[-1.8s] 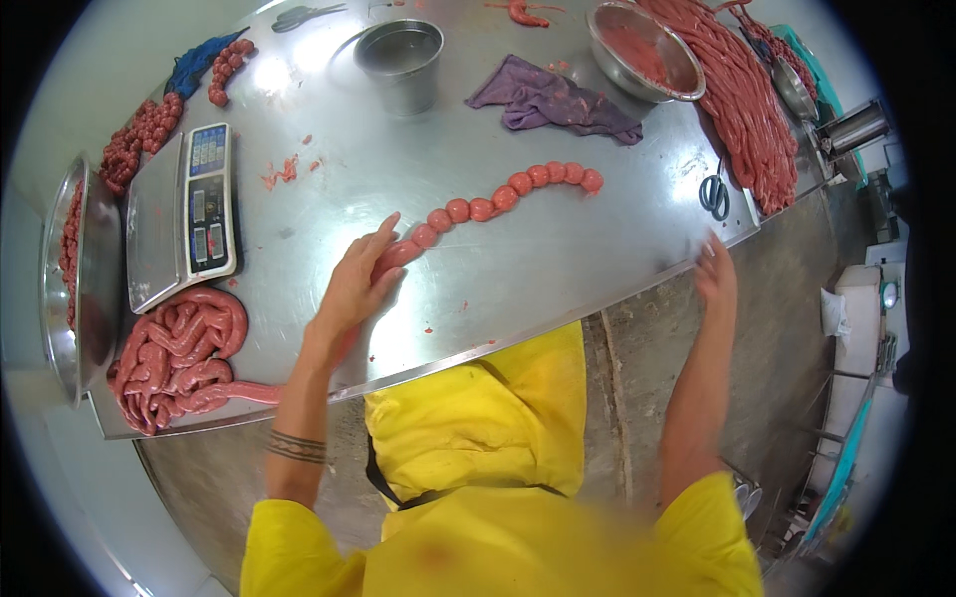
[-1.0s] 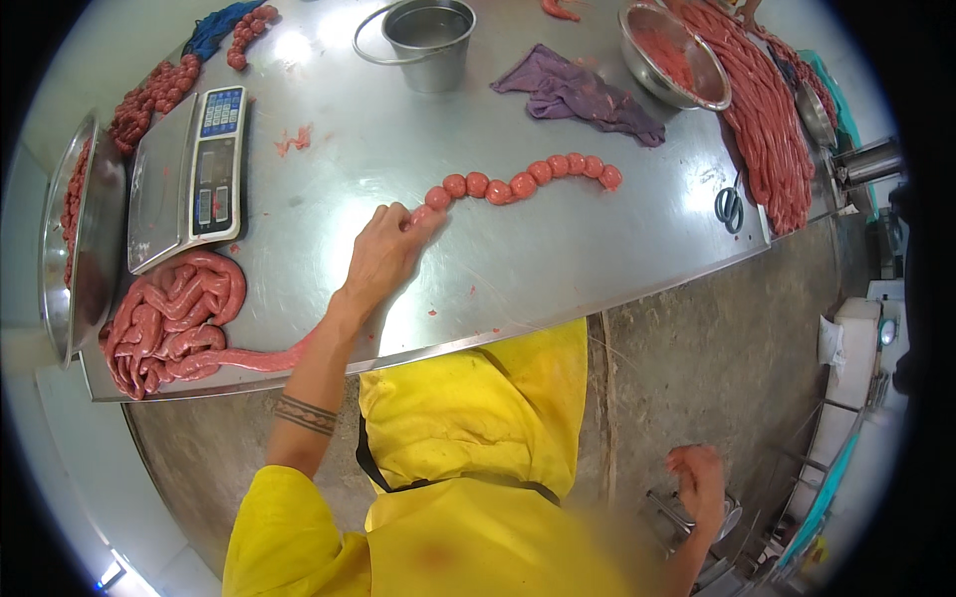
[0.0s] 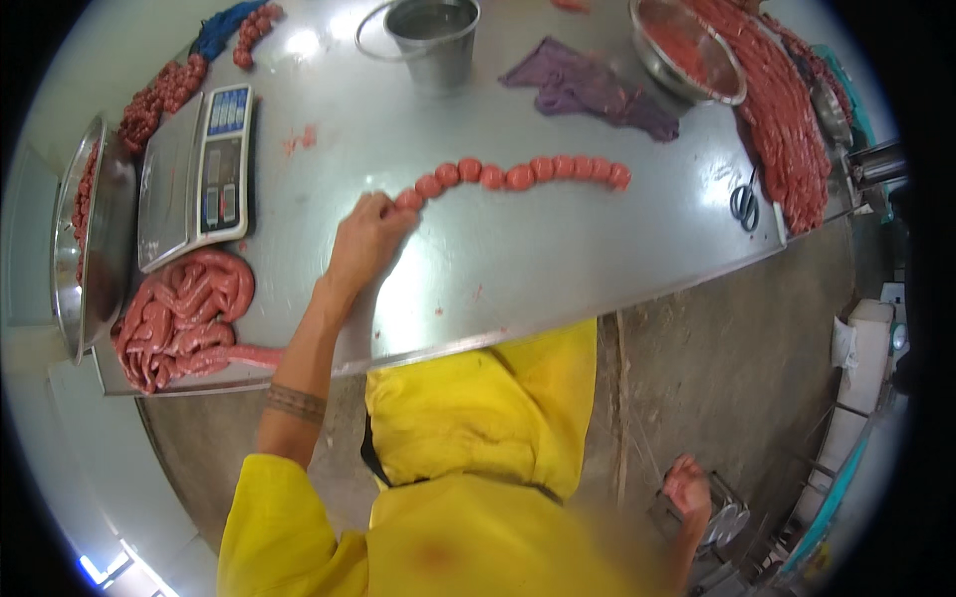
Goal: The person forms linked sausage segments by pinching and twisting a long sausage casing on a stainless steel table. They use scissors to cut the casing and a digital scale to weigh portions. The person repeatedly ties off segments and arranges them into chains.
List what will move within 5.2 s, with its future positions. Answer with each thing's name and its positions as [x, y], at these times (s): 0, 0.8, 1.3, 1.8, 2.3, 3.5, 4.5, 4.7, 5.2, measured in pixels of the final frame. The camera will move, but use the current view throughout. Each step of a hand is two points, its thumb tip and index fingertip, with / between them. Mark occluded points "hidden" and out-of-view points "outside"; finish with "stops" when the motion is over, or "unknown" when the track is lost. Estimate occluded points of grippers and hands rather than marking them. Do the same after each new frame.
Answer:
chain of tied sausage links: [517, 178] [497, 182] [494, 183] [496, 186] [497, 192] [491, 189] [493, 200] stops
thin white twine: [639, 433] hidden hidden hidden hidden hidden hidden hidden [628, 416]
left hand: [405, 226]/[406, 222] [389, 237]/[362, 199] [399, 244]/[402, 234] [394, 248]/[400, 240] [384, 245]/[382, 250] [390, 258]/[385, 270] [394, 274]/[390, 281] [386, 265]/[384, 269] [394, 269]/[386, 274]
right hand: [673, 482]/[676, 481] [429, 213]/[432, 198] [694, 471]/[692, 467] [721, 416]/[730, 400] [431, 215]/[433, 201] [410, 270]/[409, 238] [521, 185]/[529, 185] [403, 328]/[381, 273] [704, 434]/[702, 416]

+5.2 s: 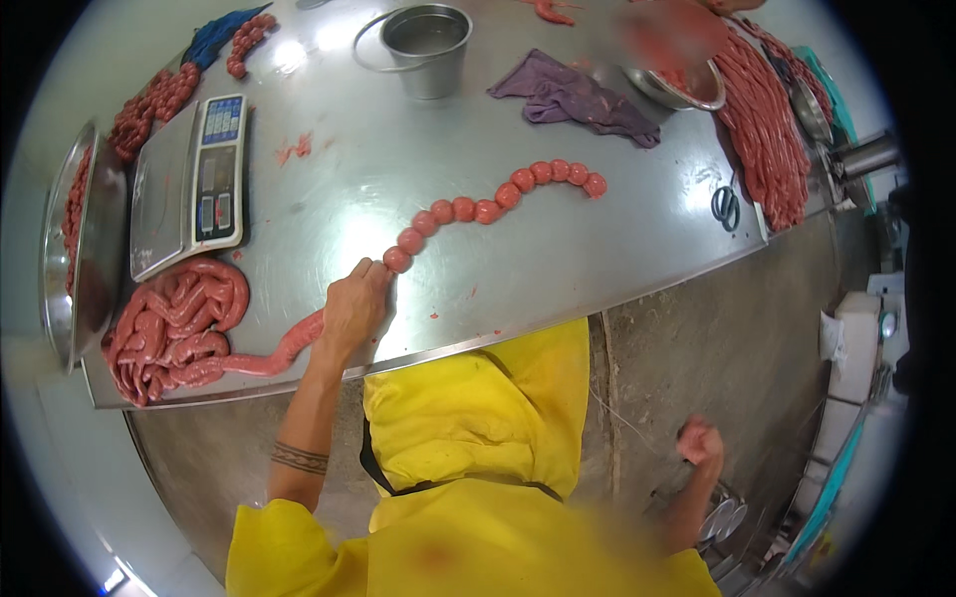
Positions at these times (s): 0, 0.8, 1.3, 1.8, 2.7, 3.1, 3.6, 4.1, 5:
chain of tied sausage links: [487, 212] [486, 214] [480, 199] [472, 200] [468, 217] [468, 217] [468, 217] [464, 240] [96, 172]
dark-handled scissors: [726, 201] [726, 201] [726, 201] [726, 201] [726, 206] [581, 280] [382, 338] [628, 274] [720, 213]
thin white twine: [620, 415] [612, 383] [607, 363] hidden hidden hidden [547, 287] [547, 287] hidden
left hand: [388, 277]/[380, 282] [393, 276]/[376, 236] [390, 255]/[401, 253] [373, 248]/[379, 236] [372, 305]/[357, 298] [370, 320]/[362, 305] [360, 331]/[354, 317] [373, 322]/[345, 292] [113, 144]/[110, 128]
right hand: [696, 429]/[694, 411] [556, 425]/[542, 385] [672, 414]/[669, 411] [660, 417]/[655, 411] [716, 212]/[726, 220] [623, 290]/[572, 292] [418, 343]/[416, 377] [626, 268]/[626, 294] [692, 363]/[692, 365]

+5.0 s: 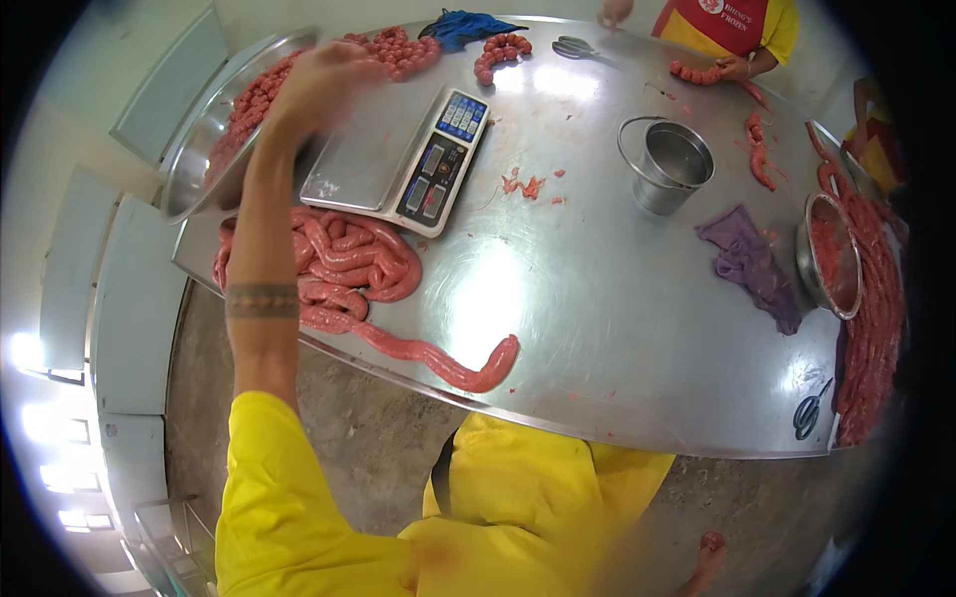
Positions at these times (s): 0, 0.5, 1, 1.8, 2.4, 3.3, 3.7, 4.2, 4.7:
chain of tied sausage links: [341, 87] [575, 297] [629, 344] [641, 368] [639, 370] [634, 360] [571, 333] stops
left hand: [372, 74]/[369, 55] [556, 278]/[554, 229] [325, 196]/[327, 196] [504, 175]/[489, 156] [488, 138]/[490, 123] [525, 187]/[523, 183] [523, 244]/[518, 230] [530, 249]/[524, 230] [531, 249]/[524, 229]
right hand: [715, 531]/[714, 532] [540, 348]/[581, 294] [664, 371]/[671, 364] [669, 381]/[674, 368] [666, 381]/[672, 369] [661, 375]/[661, 352] [505, 168]/[501, 154] [485, 157]/[458, 121] [479, 156]/[454, 121]

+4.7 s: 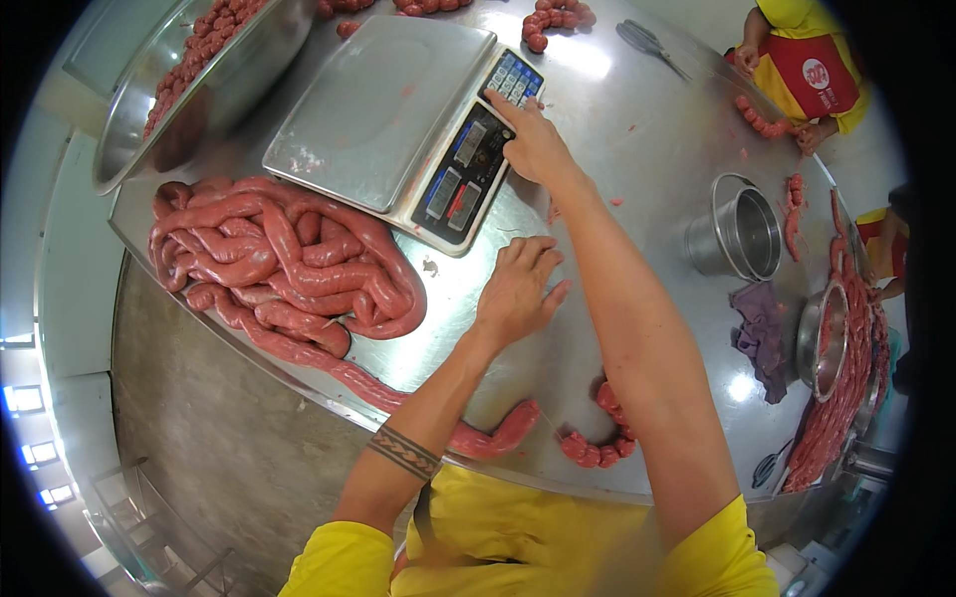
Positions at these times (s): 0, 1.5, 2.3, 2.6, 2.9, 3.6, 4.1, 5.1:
chain of tied sausage links: [612, 440] [612, 440] [655, 391] [665, 365] [565, 210] outside stops
long untied sausage casing: [366, 387] [366, 387] [366, 387] [366, 387] [366, 387] [437, 400] [520, 388] [519, 360]
left hand: [564, 287]/[559, 259] [564, 283]/[558, 258] [639, 417]/[637, 365] [663, 404]/[669, 371] [594, 236]/[589, 207] [428, 404]/[435, 375] [659, 428]/[655, 404] [513, 134]/[497, 110]
right hand: [511, 143]/[488, 90] [514, 156]/[492, 96] [703, 389]/[703, 372] [683, 410]/[682, 398] [676, 423]/[677, 412] [516, 435]/[513, 413] [694, 478]/[706, 451] [714, 484]/[713, 487]

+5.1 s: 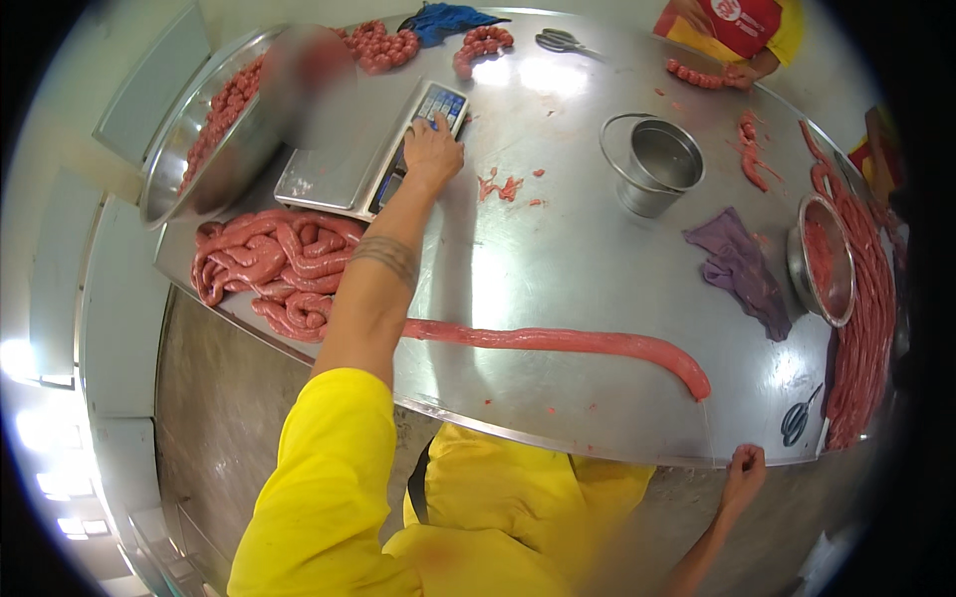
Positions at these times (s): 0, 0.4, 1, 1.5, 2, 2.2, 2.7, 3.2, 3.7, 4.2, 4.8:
long untied sausage casing: [500, 339] [501, 338] [533, 338] [516, 293] [515, 293] [515, 293] [512, 292] [528, 303] [528, 303] [528, 303] [508, 289]
left hand: [456, 147]/[441, 132] [465, 365]/[452, 345] [452, 357]/[435, 351] [578, 402]/[607, 400] [576, 422]/[570, 411] [581, 425]/[576, 420] [588, 435]/[582, 439] [572, 127]/[571, 132] [607, 75]/[603, 71] [558, 292]/[559, 286] [598, 381]/[621, 363]
right hand: [737, 448]/[737, 452] [669, 377]/[685, 346] [651, 376]/[672, 350] [612, 463]/[619, 454] [569, 477]/[563, 462] [598, 493]/[591, 485] [664, 472]/[660, 471] [703, 442]/[707, 429] [698, 451]/[697, 456] [673, 396]/[676, 380] [634, 404]/[632, 401]

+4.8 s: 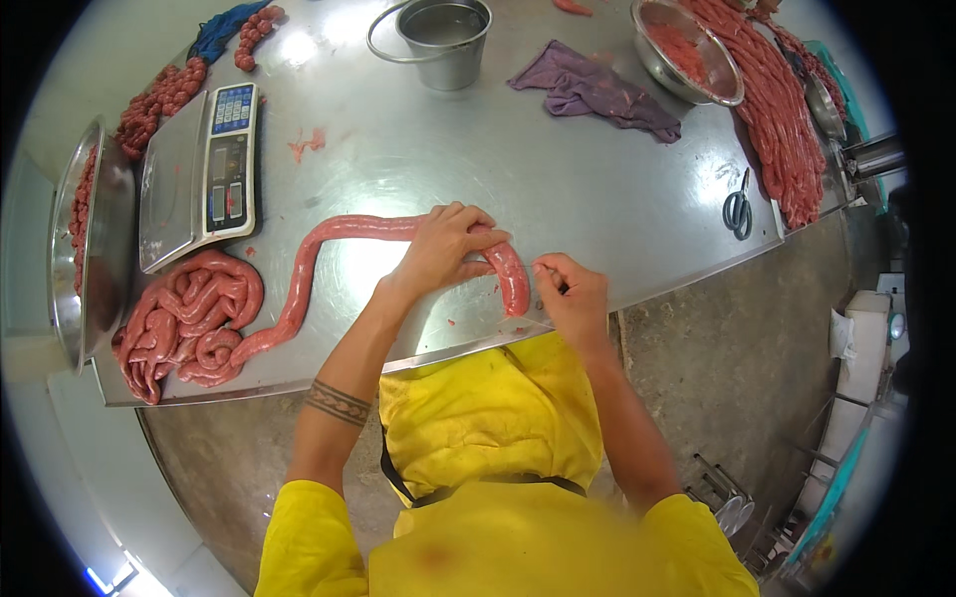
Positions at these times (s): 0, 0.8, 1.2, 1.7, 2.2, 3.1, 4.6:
long untied sausage casing: [351, 225] [321, 237] [383, 241] [428, 210] [399, 234] [359, 268] [403, 241]
thin white twine: hidden hidden hidden [596, 279] hidden hidden [652, 224]
left hand: [492, 264]/[504, 235] [418, 258]/[408, 217] [303, 333]/[294, 343] [362, 323]/[345, 285] [600, 202]/[602, 174] [483, 234]/[463, 223] [316, 366]/[303, 336]
right hand: [539, 267]/[537, 265] [376, 93]/[386, 98] [522, 277]/[537, 260] [566, 210]/[573, 202] [599, 200]/[599, 197] [522, 226]/[534, 178] [648, 202]/[635, 175]

